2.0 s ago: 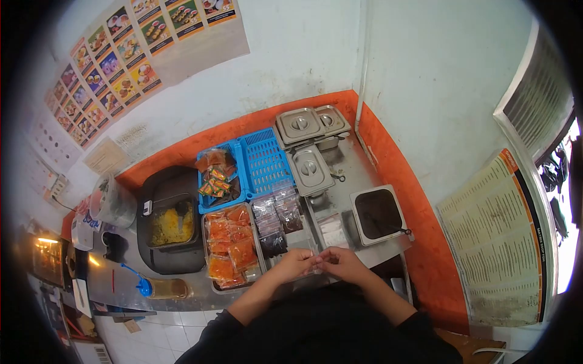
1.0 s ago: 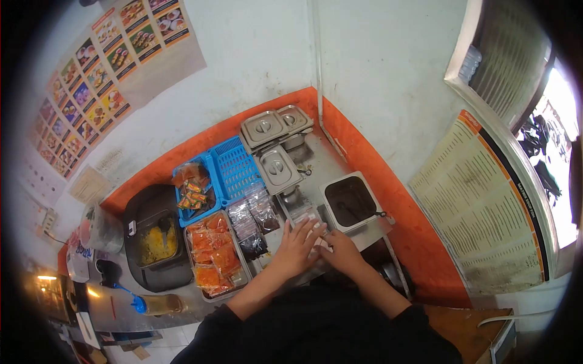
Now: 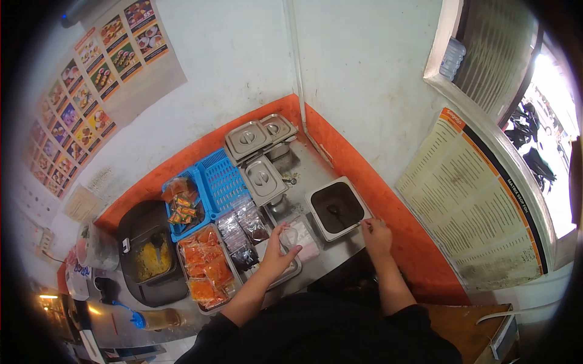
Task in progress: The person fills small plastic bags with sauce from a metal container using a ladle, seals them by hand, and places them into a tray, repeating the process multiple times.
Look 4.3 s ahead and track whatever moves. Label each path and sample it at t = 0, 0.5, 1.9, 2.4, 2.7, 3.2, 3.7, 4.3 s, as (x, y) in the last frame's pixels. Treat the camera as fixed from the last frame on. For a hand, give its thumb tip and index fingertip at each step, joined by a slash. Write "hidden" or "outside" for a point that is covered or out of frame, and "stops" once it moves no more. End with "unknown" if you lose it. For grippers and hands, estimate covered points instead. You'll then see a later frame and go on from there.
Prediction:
black ladle: (349, 219) (345, 228) (361, 198) (359, 200) (366, 193) (354, 225) stops
small clear zip bag: (290, 239) (295, 225) (325, 198) (325, 199) (324, 197) (324, 217) (318, 230) (293, 244)
left hand: (300, 249)/(285, 224) (304, 234)/(289, 209) (334, 198)/(328, 179) (333, 199)/(327, 181) (332, 202)/(325, 182) (337, 226)/(329, 203) (316, 228)/(318, 225) (287, 244)/(287, 241)
right hand: (363, 223)/(367, 221) (353, 231)/(352, 231) (392, 213)/(390, 211) (385, 218)/(383, 216) (394, 216)/(389, 214) (330, 222)/(336, 214) (324, 226)/(324, 222) (296, 246)/(295, 240)

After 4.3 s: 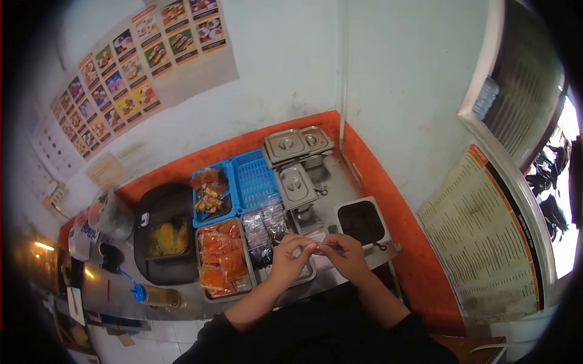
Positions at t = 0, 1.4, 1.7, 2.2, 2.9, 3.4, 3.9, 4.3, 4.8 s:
small clear zip bag: (318, 248) (259, 227) stops
small clear zip bag: hidden hidden (311, 250) (306, 265) (326, 263) (331, 262) (340, 258) (312, 247) (311, 239)
left hand: (314, 247)/(314, 243) (271, 224)/(264, 216) (301, 260)/(303, 260) (307, 262)/(303, 268) (327, 268)/(321, 273) (326, 259)/(320, 265) (334, 267)/(346, 249) (320, 257)/(312, 232) (319, 249)/(308, 225)
right hand: (322, 249)/(322, 244) (320, 248)/(321, 245) (312, 246)/(313, 242) (305, 270)/(307, 262) (328, 271)/(331, 269) (337, 264)/(332, 262) (338, 264)/(339, 255) (380, 244)/(386, 242) (366, 249)/(367, 246)

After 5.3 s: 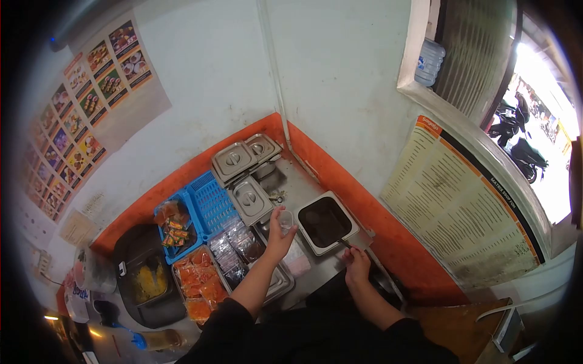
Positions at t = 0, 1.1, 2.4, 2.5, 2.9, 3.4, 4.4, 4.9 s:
black ladle: (337, 238) (339, 217) (349, 230) stops
small clear zip bag: (286, 222) (309, 211) (299, 248) (297, 248) (286, 254) (278, 261) (235, 273) (234, 295)
left hand: (295, 228)/(281, 210) (318, 214)/(306, 197) (296, 243)/(299, 232) (290, 245)/(294, 239) (283, 249)/(284, 244) (279, 255)/(279, 251) (228, 270)/(230, 263) (232, 295)/(229, 290)
right hand: (352, 248)/(351, 245) (367, 236)/(364, 232) (306, 243)/(303, 238) (304, 241)/(302, 236) (293, 247)/(291, 243) (284, 252)/(282, 246) (245, 260)/(243, 258) (239, 288)/(239, 286)

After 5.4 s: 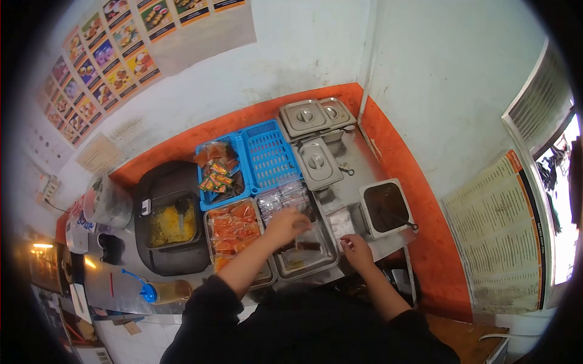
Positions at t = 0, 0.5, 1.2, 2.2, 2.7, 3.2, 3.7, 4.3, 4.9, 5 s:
black ladle: (403, 222) (403, 222) (403, 222) (403, 222) (398, 221) (382, 224) (396, 223) (417, 201) (414, 210) (412, 206)
small clear zip bag: (305, 236) (280, 201) (273, 211) stops
small clear zip bag: hidden hidden (337, 252) (364, 244) (356, 234) (349, 221) (363, 195) (383, 193) (380, 197) (385, 198)
left hand: (305, 228)/(305, 226) (297, 203)/(293, 194) (339, 246)/(333, 251) (359, 251)/(368, 229) (361, 244)/(358, 217) (355, 230)/(346, 205) (369, 201)/(365, 179) (386, 201)/(386, 180) (384, 199)/(384, 180) (390, 202)/(388, 180)
right hand: (343, 246)/(343, 240) (344, 232)/(346, 229) (337, 254)/(339, 248) (362, 249)/(364, 241) (423, 221)/(423, 223) (390, 233)/(388, 229) (415, 236)/(412, 233) (446, 229)/(444, 224) (435, 238)/(435, 233) (436, 233)/(435, 228)

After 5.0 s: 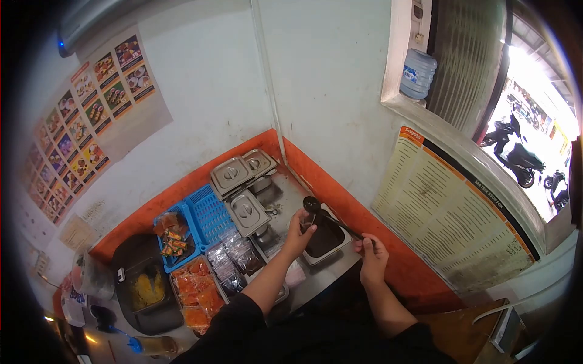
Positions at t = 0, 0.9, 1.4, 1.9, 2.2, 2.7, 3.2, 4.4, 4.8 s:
black ladle: (338, 224) (343, 240) stops
small clear zip bag: (307, 225) (299, 256) (286, 265) (262, 273) (248, 279) (251, 282) (237, 254) (236, 247) (236, 247)
left hand: (314, 227)/(305, 208) (295, 252)/(303, 233) (277, 260)/(280, 254) (259, 272)/(260, 267) (239, 278)/(241, 274) (244, 277)/(248, 275) (240, 255)/(235, 252) (277, 288)/(276, 291) (277, 287)/(270, 289)
right hand: (365, 241)/(363, 237) (305, 251)/(303, 247) (294, 255)/(292, 250) (267, 269)/(265, 265) (254, 271)/(249, 268) (287, 282)/(282, 277) (287, 271)/(286, 266) (277, 290)/(282, 287) (286, 281)/(286, 279)

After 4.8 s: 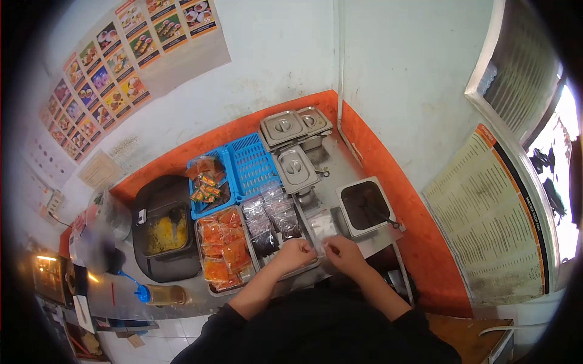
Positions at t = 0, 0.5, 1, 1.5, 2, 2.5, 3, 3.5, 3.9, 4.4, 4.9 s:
black ladle: (383, 217) (383, 217) (382, 216) (364, 225) (370, 224) (399, 196) (390, 203) (392, 201) (381, 219) (386, 218) (386, 218)
small clear zip bag: (320, 249) (337, 247) (319, 236) (313, 228) (328, 197) (354, 191) (357, 194) (357, 193) (354, 196) (340, 228) (322, 231)
left hand: (315, 253)/(307, 254) (332, 257)/(342, 236) (331, 250)/(321, 223) (325, 238)/(312, 213) (341, 205)/(326, 181) (365, 198)/(356, 178) (371, 197)/(363, 179) (368, 197)/(362, 178) (356, 198)/(356, 175) (339, 224)/(341, 218) (310, 229)/(314, 225)
right hand: (329, 249)/(329, 246) (335, 253)/(334, 243) (390, 225)/(393, 222) (366, 229)/(365, 227) (383, 236)/(383, 232) (424, 222)/(422, 218) (413, 228)/(412, 222) (413, 227)/(411, 222) (387, 225)/(391, 218) (348, 224)/(348, 220) (333, 225)/(329, 222)

